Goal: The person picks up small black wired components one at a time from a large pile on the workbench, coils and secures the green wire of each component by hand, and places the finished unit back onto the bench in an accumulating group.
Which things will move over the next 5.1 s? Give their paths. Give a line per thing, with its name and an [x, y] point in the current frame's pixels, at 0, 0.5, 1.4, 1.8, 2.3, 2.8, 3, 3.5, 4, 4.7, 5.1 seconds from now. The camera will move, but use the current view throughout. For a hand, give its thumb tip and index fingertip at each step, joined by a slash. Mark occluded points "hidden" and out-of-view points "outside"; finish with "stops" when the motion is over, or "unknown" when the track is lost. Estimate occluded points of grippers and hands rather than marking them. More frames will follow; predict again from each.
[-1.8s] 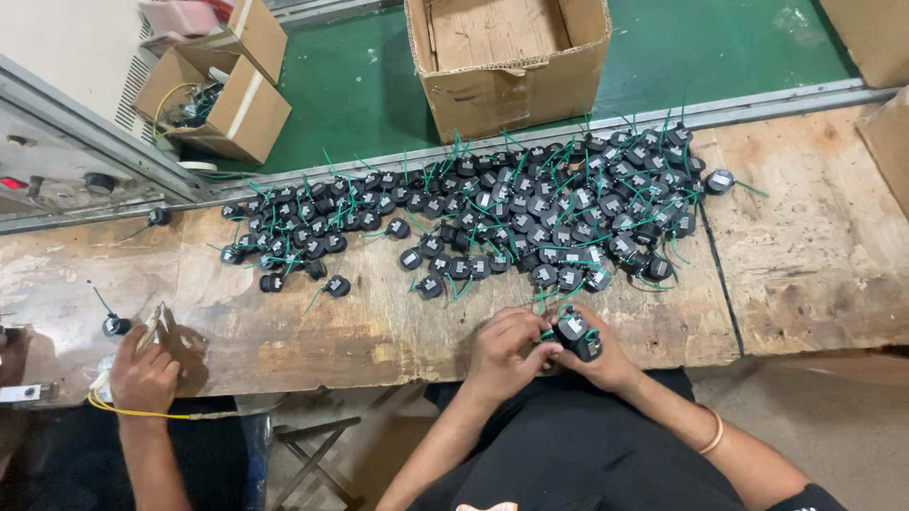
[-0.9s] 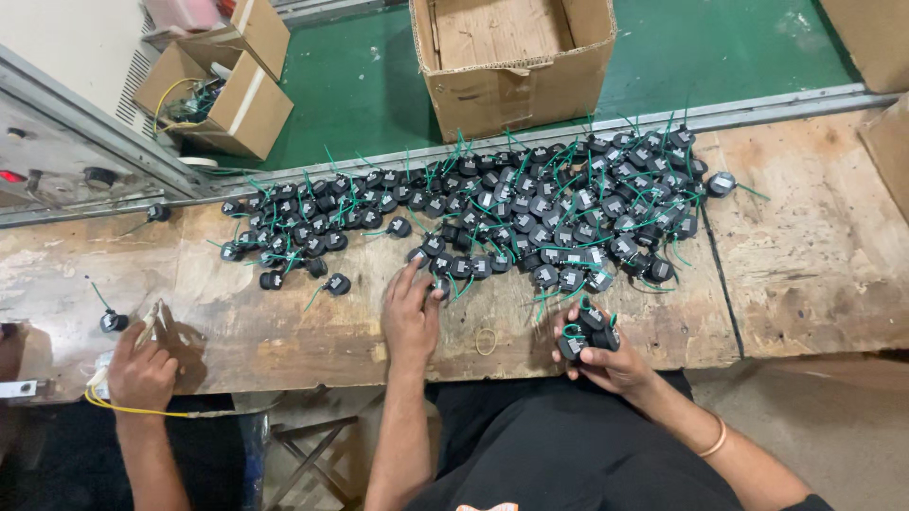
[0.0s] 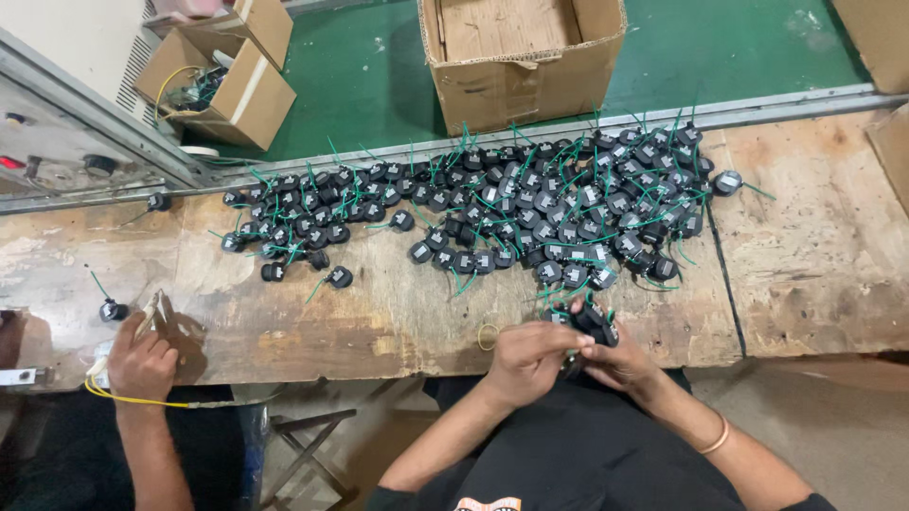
bunch of black components with coiled green wires: [585, 332] [578, 337] [563, 363] [557, 376] [550, 408] [556, 409] [560, 404] [566, 387] [579, 379] [556, 423] [558, 426]
black component with green wire: [420, 251] [420, 251] [420, 251] [420, 251] [420, 251] [411, 361] [399, 371] hidden hidden hidden hidden
left hand: [562, 340]/[578, 341] [544, 340]/[555, 340] [533, 376]/[526, 368] [542, 384]/[523, 382] [418, 327]/[390, 299] [421, 354]/[409, 338] [418, 353]/[390, 345] [538, 387]/[552, 384] [569, 420]/[570, 402] [527, 442]/[538, 433] [423, 364]/[404, 347]
right hand: [575, 343]/[567, 300] [574, 350]/[565, 305] [546, 380]/[551, 333] [540, 404]/[542, 353] [543, 436]/[531, 375] [551, 438]/[531, 379] [560, 429]/[537, 371] [570, 413]/[542, 338] [545, 391]/[555, 326] [520, 452]/[538, 375] [550, 467]/[553, 369]

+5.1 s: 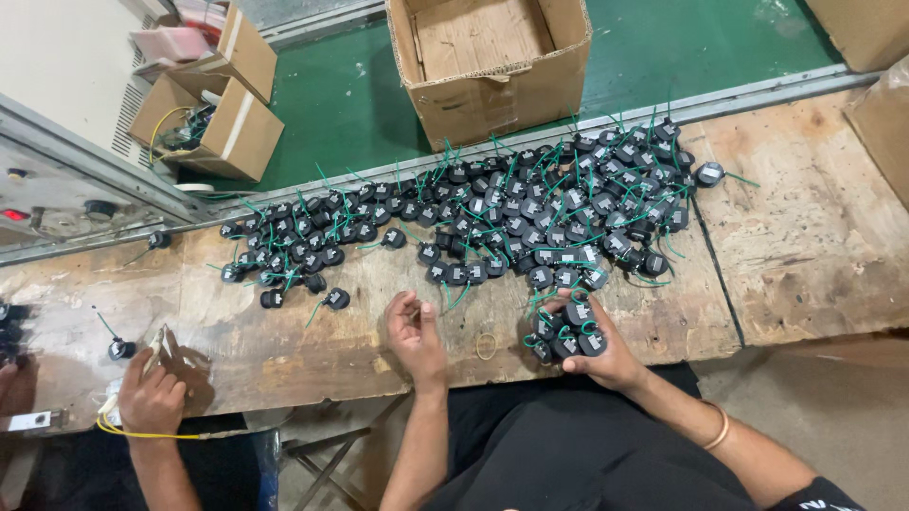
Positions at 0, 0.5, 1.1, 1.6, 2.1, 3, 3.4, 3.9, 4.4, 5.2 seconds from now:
bunch of black components with coiled green wires: [567, 331] [570, 314] [580, 296] [563, 291] [539, 290] [504, 285] [507, 282] [505, 287] [501, 290] [660, 222]
black component with green wire: [438, 271] [438, 271] [438, 271] [441, 227] [391, 244] hidden hidden hidden hidden hidden
left hand: [431, 294]/[412, 281] [423, 302]/[378, 275] [464, 288]/[456, 255] [444, 257]/[432, 235] [388, 245]/[390, 236] [483, 270]/[477, 267] [491, 265]/[492, 257] [492, 267]/[492, 258] [492, 299]/[484, 286] [368, 262]/[364, 252]
right hand: [562, 366]/[557, 283] [567, 344]/[561, 273] [579, 327]/[568, 260] [558, 322]/[546, 258] [531, 325]/[519, 258] [510, 303]/[483, 250] [506, 284]/[481, 250] [493, 294]/[481, 245] [483, 292]/[471, 249] [670, 236]/[684, 197]

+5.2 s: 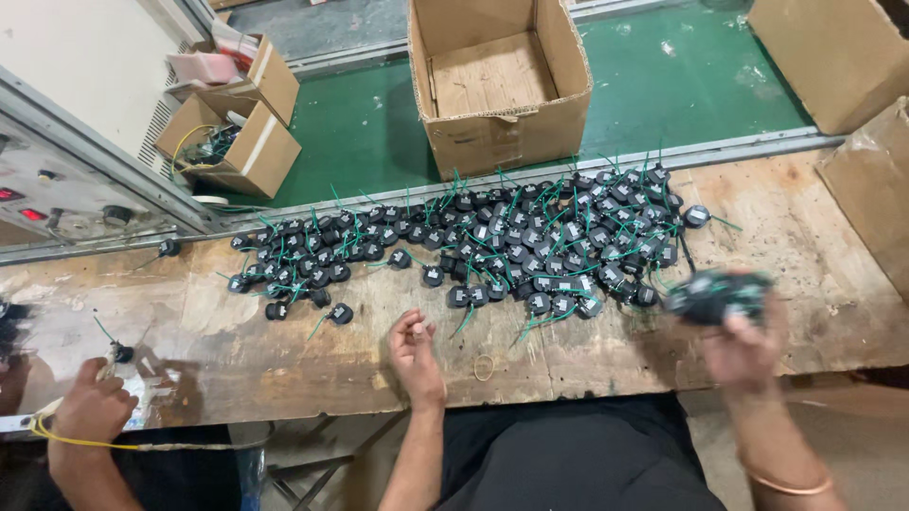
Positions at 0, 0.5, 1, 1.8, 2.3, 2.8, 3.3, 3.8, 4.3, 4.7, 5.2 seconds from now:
black component with green wire: [457, 297] [458, 305] [458, 313] [494, 349] [568, 372] [565, 387] [558, 379] [567, 360] hidden hidden hidden
black component with green wire: [477, 295] [477, 295] [477, 295] [477, 295] [477, 295] [477, 295] [495, 305] [484, 339] hidden hidden hidden
black component with green wire: [497, 290] [497, 290] [497, 290] [497, 290] [497, 290] [497, 290] [497, 290] [497, 290] [497, 290] [497, 290] [516, 310]
left hand: [424, 316]/[418, 305] [471, 311]/[456, 277] [469, 323]/[463, 312] [498, 350]/[489, 342] [556, 365]/[564, 353] [566, 381]/[556, 378] [501, 325]/[512, 302] [501, 343]/[491, 335] [556, 372]/[559, 368] [564, 370]/[542, 365] [512, 321]/[516, 293]

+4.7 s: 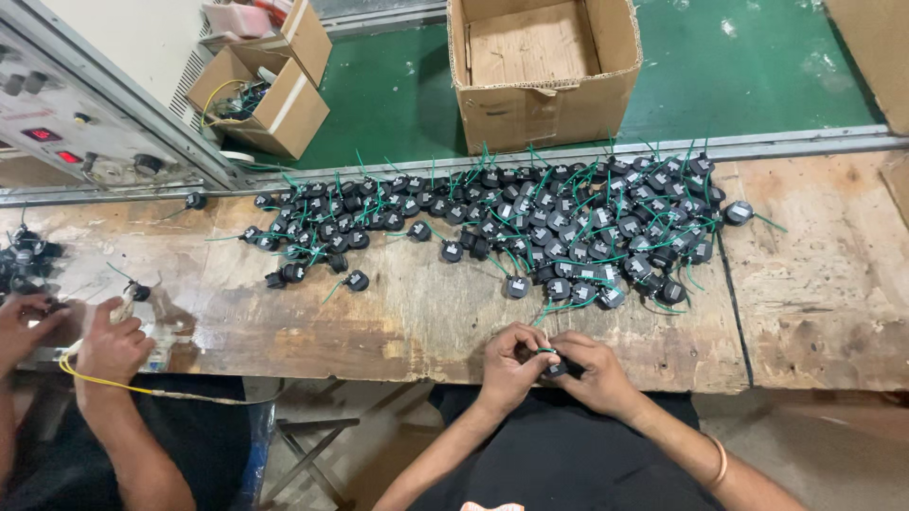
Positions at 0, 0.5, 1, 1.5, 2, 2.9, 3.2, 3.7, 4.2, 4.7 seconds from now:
black component with green wire: [517, 285] [521, 290] [497, 300] hidden hidden hidden hidden hidden hidden hidden
black component with green wire: hidden hidden hidden hidden hidden [529, 280] [523, 280] [494, 289] [587, 369] hidden
bunch of black components with coiled green wires: [558, 366] [562, 372] [586, 354] [579, 378] [584, 374] [587, 385] [587, 387] [599, 374] [602, 376] [593, 376]
left hand: [558, 356]/[537, 349] [513, 302]/[518, 273] [498, 295]/[484, 278] [573, 368]/[580, 362] [569, 369]/[551, 356] [541, 285]/[539, 269] [535, 280]/[536, 264] [492, 280]/[493, 266] [578, 360]/[585, 352] [561, 357]/[551, 342]
right hand: [544, 372]/[543, 348] [554, 380]/[539, 350] [560, 360]/[556, 335] [557, 393]/[555, 361] [560, 389]/[565, 364] [557, 399]/[576, 380] [556, 401]/[575, 380] [564, 385]/[571, 361] [567, 385]/[570, 351] [565, 386]/[570, 351]

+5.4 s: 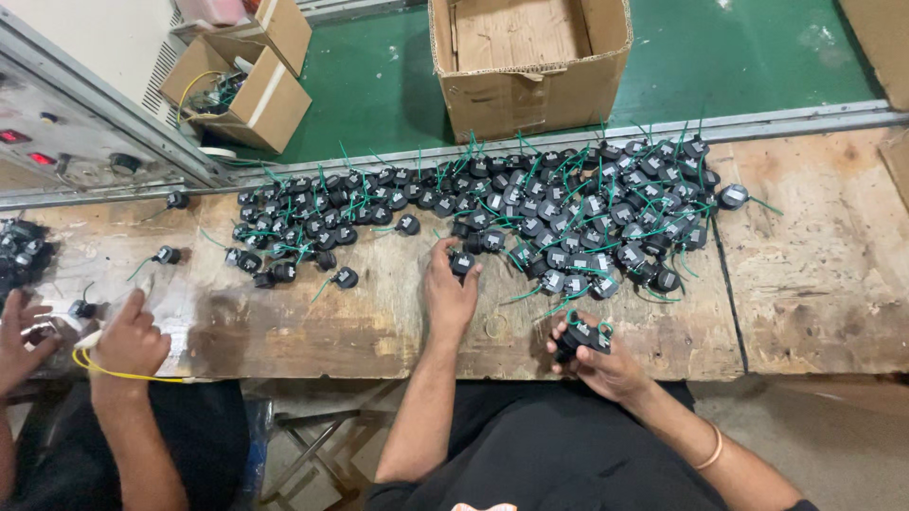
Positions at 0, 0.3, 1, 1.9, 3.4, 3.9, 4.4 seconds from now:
black component with green wire: [460, 263] [463, 282] [569, 345] hidden hidden hidden hidden
black component with green wire: [473, 244] [473, 244] [473, 244] [493, 264] [594, 339] [595, 347] hidden
bunch of black components with coiled green wires: [581, 339] [586, 335] [595, 336] [596, 331] [612, 325] [611, 327] [597, 343]
left hand: [479, 265]/[447, 239] [460, 274]/[439, 261] [566, 350]/[561, 338] [503, 270]/[486, 237] [582, 322]/[592, 317] [574, 338]/[579, 328] [583, 352]/[555, 337]
right hand: [578, 348]/[559, 324] [589, 338]/[564, 314] [580, 338]/[569, 311] [595, 325]/[575, 300] [600, 337]/[595, 295] [601, 341]/[596, 292] [576, 371]/[583, 323]

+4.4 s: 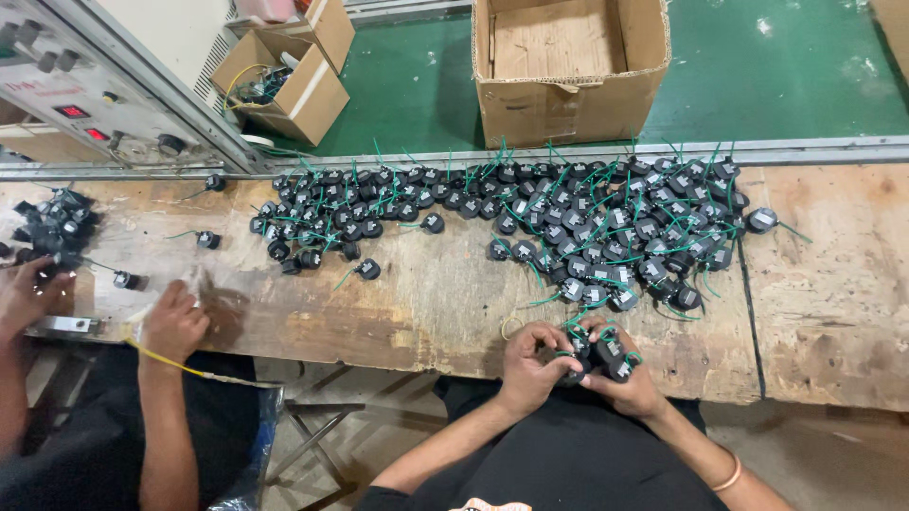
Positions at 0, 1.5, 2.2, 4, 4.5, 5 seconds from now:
bunch of black components with coiled green wires: [596, 355] [596, 350] [593, 351] outside hidden hidden
left hand: [582, 363]/[554, 346] [576, 349]/[586, 336] [584, 349]/[582, 339] [525, 310]/[531, 294] [509, 292]/[507, 270] [498, 275]/[485, 263]
right hand: [573, 381]/[584, 333] [575, 363]/[564, 306] [575, 381]/[564, 308] outside outside outside

